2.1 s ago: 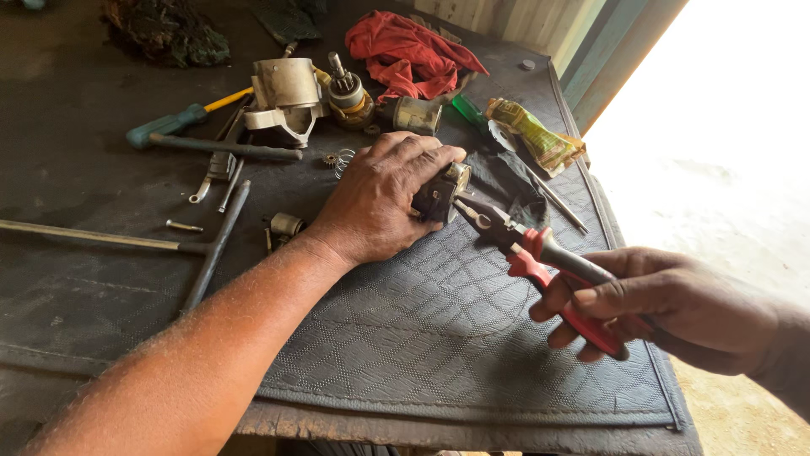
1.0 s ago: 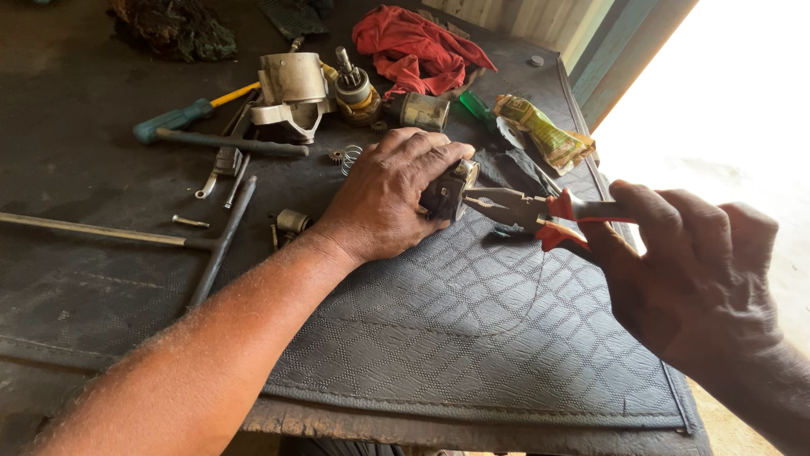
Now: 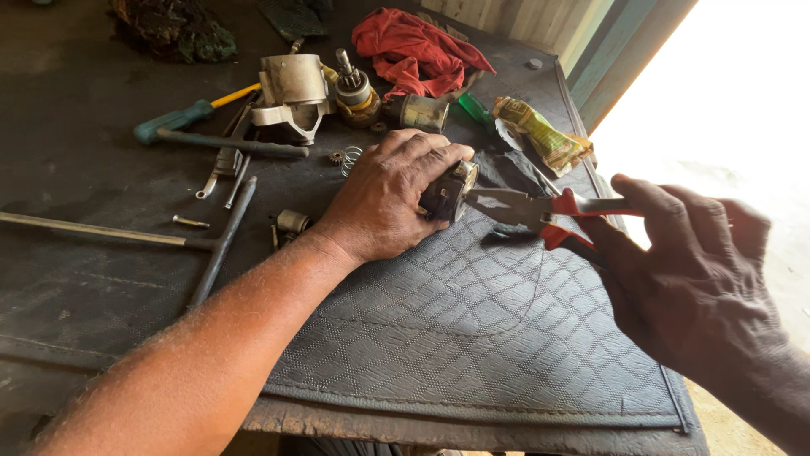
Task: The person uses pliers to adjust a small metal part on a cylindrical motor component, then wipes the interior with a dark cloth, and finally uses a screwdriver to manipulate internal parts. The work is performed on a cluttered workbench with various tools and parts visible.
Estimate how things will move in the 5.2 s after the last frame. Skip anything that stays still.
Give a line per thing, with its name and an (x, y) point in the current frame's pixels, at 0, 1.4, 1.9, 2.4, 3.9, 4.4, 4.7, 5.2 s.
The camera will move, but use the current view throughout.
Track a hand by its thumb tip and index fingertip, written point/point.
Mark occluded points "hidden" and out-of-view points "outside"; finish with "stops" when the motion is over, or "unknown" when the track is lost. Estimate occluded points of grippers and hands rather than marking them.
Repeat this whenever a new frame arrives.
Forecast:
red and black handled pliers: (561, 218) (553, 241) (559, 221) (555, 229) (556, 221) (549, 242) (548, 244) (558, 220)
right hand: (589, 266)/(578, 231) (590, 312)/(577, 271) (587, 271)/(589, 220) (577, 272)/(574, 235) (589, 258)/(584, 223) (581, 307)/(582, 285) (580, 305)/(559, 271) (590, 269)/(585, 226)

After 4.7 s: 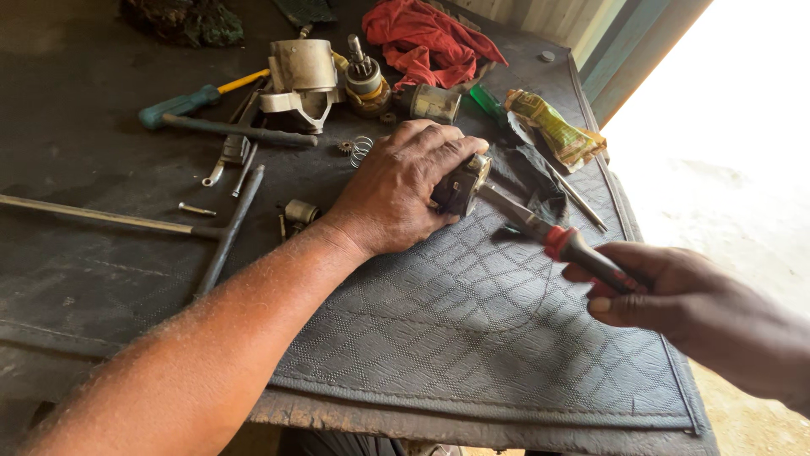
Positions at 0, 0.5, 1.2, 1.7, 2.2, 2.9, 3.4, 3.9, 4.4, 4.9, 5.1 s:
red and black handled pliers: (557, 241) (570, 216) (568, 221) (552, 251) (575, 218) (570, 218) (569, 219) (555, 241) (573, 244) (569, 218) (572, 216)
right hand: (589, 303)/(568, 267) (600, 266)/(597, 222) (622, 260)/(584, 237) (601, 295)/(571, 274) (609, 275)/(586, 230) (606, 257)/(607, 224) (591, 251)/(594, 216) (577, 305)/(556, 270) (611, 321)/(589, 277) (607, 259)/(597, 226) (603, 262)/(602, 227)

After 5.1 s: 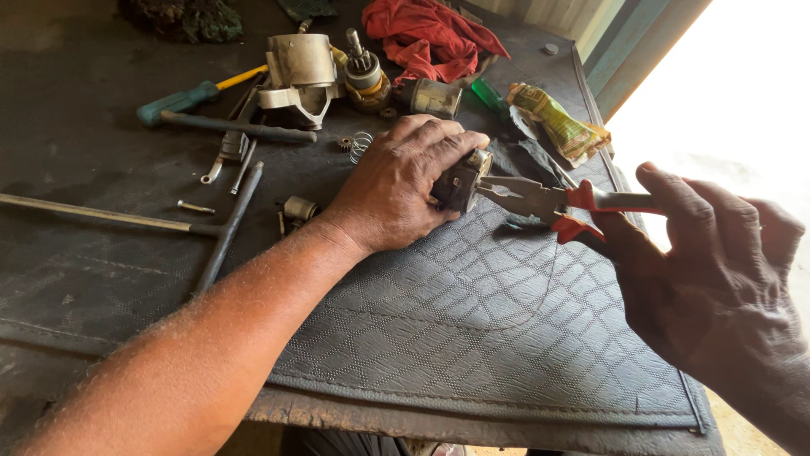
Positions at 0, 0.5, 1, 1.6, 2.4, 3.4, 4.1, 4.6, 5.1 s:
red and black handled pliers: (575, 212) (569, 215) (567, 221) (565, 230) (455, 254) stops
cylindrical metal motor housing: (461, 179) (461, 179) (460, 179) (461, 179) (394, 113) (482, 165) (491, 165) (500, 164) (503, 148)
left hand: (453, 214)/(482, 138) (454, 212)/(483, 138) (454, 213)/(484, 138) (457, 214)/(485, 137) (336, 74)/(366, 65) (488, 155)/(493, 141) (489, 165)/(484, 146) (490, 155)/(481, 146) (497, 119)/(461, 141)
right hand: (606, 259)/(606, 223) (612, 249)/(601, 217) (617, 272)/(582, 235) (600, 291)/(589, 253) (442, 208)/(485, 116) (472, 216)/(485, 126) (472, 219)/(478, 136) (476, 214)/(495, 125) (483, 192)/(519, 101)

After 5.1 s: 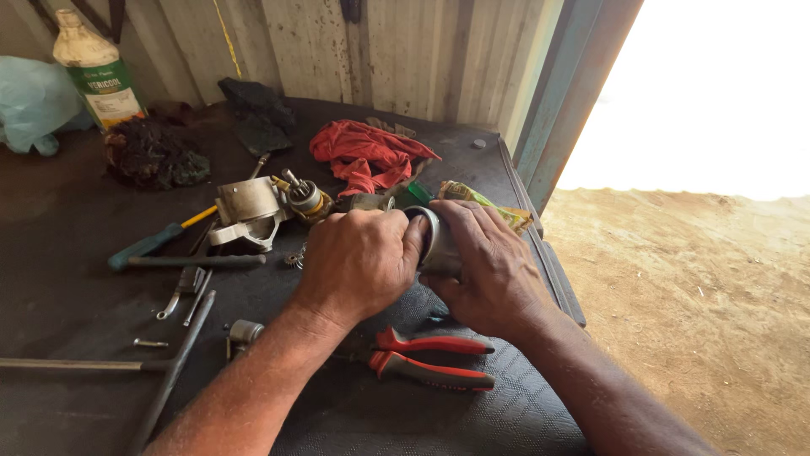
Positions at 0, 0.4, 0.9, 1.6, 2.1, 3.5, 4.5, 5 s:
cylindrical metal motor housing: (434, 243) (440, 253) (442, 250) (440, 234) (428, 248) (404, 245) (412, 239) (396, 247)
dark wiping cloth: hidden hidden hidden hidden hidden (421, 244) (475, 258) (400, 222)
left hand: (423, 220)/(398, 241) (424, 254)/(405, 241) (432, 235)/(408, 241) (442, 297)/(417, 181) (437, 291)/(425, 212) (411, 261)/(414, 212) (415, 261)/(408, 209) (413, 272)/(401, 219)
right hand: (427, 283)/(438, 204) (422, 298)/(433, 221) (423, 294)/(435, 214) (417, 274)/(439, 208) (409, 293)/(430, 218) (427, 261)/(421, 248) (486, 220)/(477, 240) (415, 248)/(409, 230)

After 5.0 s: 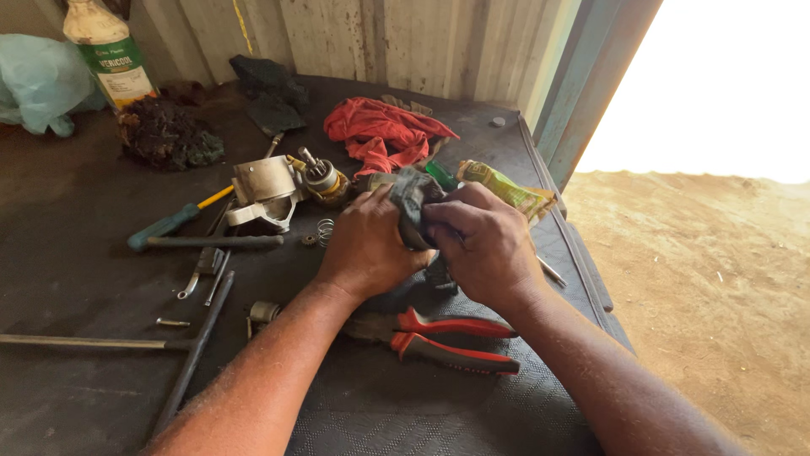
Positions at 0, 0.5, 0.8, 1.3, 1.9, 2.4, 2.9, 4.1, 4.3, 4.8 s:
cylindrical metal motor housing: (413, 229) (422, 218) (423, 225) (424, 242) (426, 234) (436, 244) (448, 254) (440, 246) (438, 252) (436, 256)
dark wiping cloth: (418, 203) (477, 209) (477, 212) (477, 217) (429, 202) (429, 193) (489, 221) hidden hidden hidden
left hand: (429, 254)/(417, 200) (440, 250)/(420, 189) (451, 262)/(442, 221) (440, 298)/(446, 226) (450, 277)/(455, 241) (448, 273)/(434, 192) (450, 305)/(464, 234) (438, 305)/(454, 233) (437, 307)/(455, 235) (444, 317)/(453, 240)
right hand: (433, 229)/(427, 211) (497, 186)/(491, 187) (468, 260)/(450, 245) (505, 192)/(491, 178) (442, 260)/(448, 225) (428, 270)/(413, 232) (485, 223)/(484, 201) (451, 243)/(447, 218) (448, 249)/(445, 221) (454, 218)/(460, 219)

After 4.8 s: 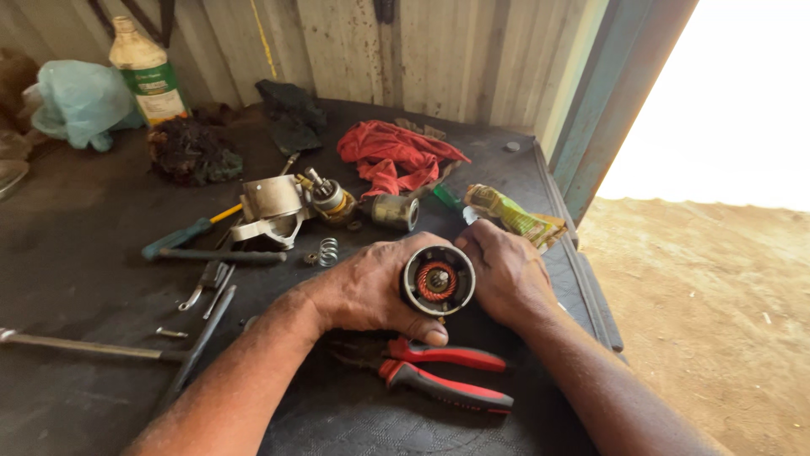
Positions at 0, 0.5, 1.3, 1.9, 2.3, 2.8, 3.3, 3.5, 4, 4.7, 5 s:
cylindrical metal motor housing: (438, 280) (436, 281) (447, 290) (447, 286) (453, 283) (454, 282) (453, 284) (455, 284) (461, 281) (455, 283) (462, 281)
dark wiping cloth: hidden hidden (498, 228) (469, 262) (506, 333) (493, 275) (481, 251) (481, 267) (582, 269) (482, 286) (538, 241)
left hand: (442, 343)/(456, 264) (450, 341)/(452, 257) (464, 325)/(436, 259) (471, 326)/(442, 260) (474, 321)/(448, 255) (471, 322)/(440, 258) (474, 323)/(446, 260) (479, 320)/(448, 262) stops
right hand: (461, 242)/(468, 243) (467, 248)/(477, 233) (500, 234)/(495, 203) (479, 311)/(461, 292) (471, 283)/(476, 274) (511, 260)/(497, 231) (473, 290)/(487, 285) (479, 287)/(490, 285) (581, 249)/(561, 252) (484, 270)/(508, 290) (537, 247)/(533, 249)

